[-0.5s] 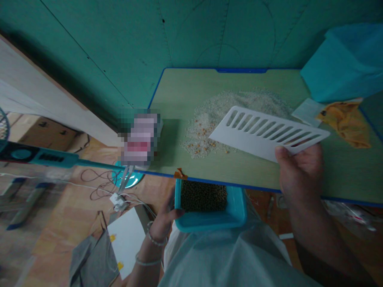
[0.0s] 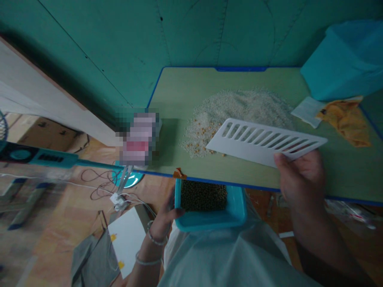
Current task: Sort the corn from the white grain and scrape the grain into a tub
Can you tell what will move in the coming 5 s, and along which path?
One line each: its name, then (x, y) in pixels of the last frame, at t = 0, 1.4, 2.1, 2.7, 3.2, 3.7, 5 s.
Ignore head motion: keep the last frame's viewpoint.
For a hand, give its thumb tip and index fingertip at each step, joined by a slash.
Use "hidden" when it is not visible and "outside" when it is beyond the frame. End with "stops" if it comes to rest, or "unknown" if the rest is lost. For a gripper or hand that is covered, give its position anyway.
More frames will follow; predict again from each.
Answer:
white slotted plastic scraper: (262, 143) (250, 171) (269, 128) (255, 150) (256, 147) (253, 149) (255, 166)
right hand: (274, 154)/(286, 142) (266, 178)/(269, 170) (276, 145)/(296, 126) (268, 160)/(279, 145) (268, 159)/(279, 146) (267, 160)/(274, 151) (271, 172)/(274, 162)

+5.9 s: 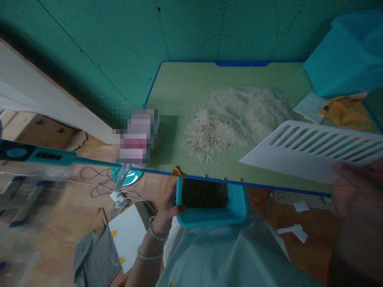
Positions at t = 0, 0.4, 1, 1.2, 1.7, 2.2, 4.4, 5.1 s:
white slotted plastic scraper: (316, 152) (295, 161) (258, 160) (260, 162) (262, 163) (276, 181) (297, 152) (294, 140)
small teal tub of kernels: (211, 202) (211, 202) (212, 202) (211, 202) (211, 203) (211, 203) (211, 204) (198, 207)
left hand: (185, 208)/(183, 181) (186, 208)/(185, 183) (185, 209)/(185, 183) (185, 210)/(184, 182) (185, 209)/(183, 180) (185, 209)/(183, 183) (183, 207)/(184, 182) (166, 216)/(173, 201)
right hand: (321, 160)/(346, 139) (310, 168)/(316, 157) (277, 165)/(281, 154) (279, 166)/(283, 154) (280, 170)/(284, 158) (283, 202)/(289, 183) (310, 163)/(320, 145) (321, 151)/(320, 137)

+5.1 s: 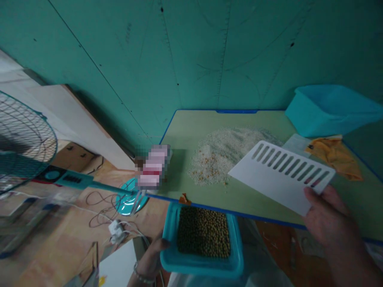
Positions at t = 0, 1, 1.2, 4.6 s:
white slotted plastic scraper: (281, 175) (274, 177) (273, 178) (244, 188)
small teal tub of kernels: (202, 239) (206, 242) (207, 241) (209, 231)
left hand: (170, 247)/(178, 230) (173, 248)/(179, 230) (174, 246)/(182, 227) (179, 231)/(183, 225)
right hand: (301, 186)/(302, 174) (291, 189)/(295, 178) (291, 189)/(294, 178) (267, 197)/(260, 182)

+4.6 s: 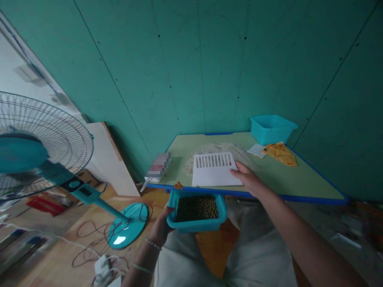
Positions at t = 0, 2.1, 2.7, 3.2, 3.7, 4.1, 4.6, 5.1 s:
white slotted plastic scraper: (216, 169) hidden (216, 158) (215, 160) (213, 162) (212, 164) (212, 165) (217, 166)
small teal tub of kernels: (197, 210) (195, 212) (196, 206) stops
left hand: (174, 208)/(177, 207) (173, 202)/(174, 200) (175, 200)/(178, 197) (174, 200)/(178, 194) stops

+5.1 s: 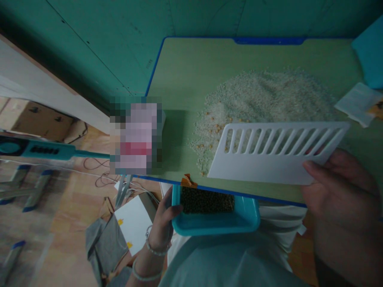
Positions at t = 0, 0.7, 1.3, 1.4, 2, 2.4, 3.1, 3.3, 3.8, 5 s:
white slotted plastic scraper: (276, 152) (279, 149) (269, 158) (268, 159) (267, 150) (267, 152) (267, 156) (265, 157) (269, 161) (255, 224)
right hand: (301, 160)/(308, 148) (302, 159)/(314, 148) (295, 165)/(299, 150) (294, 166)/(298, 151) (290, 161)/(296, 147) (289, 162)/(296, 147) (292, 164)/(297, 151) (290, 164)/(293, 150) (294, 170)/(295, 156) (273, 220)/(262, 201)

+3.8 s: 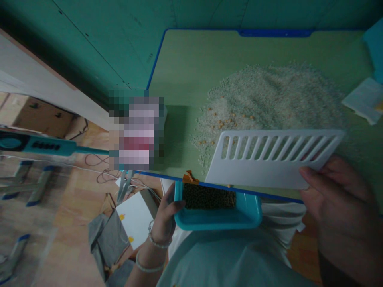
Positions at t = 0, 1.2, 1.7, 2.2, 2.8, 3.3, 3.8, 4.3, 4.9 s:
white slotted plastic scraper: (273, 158) (258, 220) (303, 179) (328, 155) (355, 129) (358, 117) (281, 124) (241, 159) (288, 122)
small teal tub of kernels: (217, 206) hidden (222, 207) (223, 208) (225, 208) (222, 208) (226, 210) stops
right hand: (299, 167)/(300, 153) (276, 216)/(266, 197) (300, 191)/(293, 189) unknown

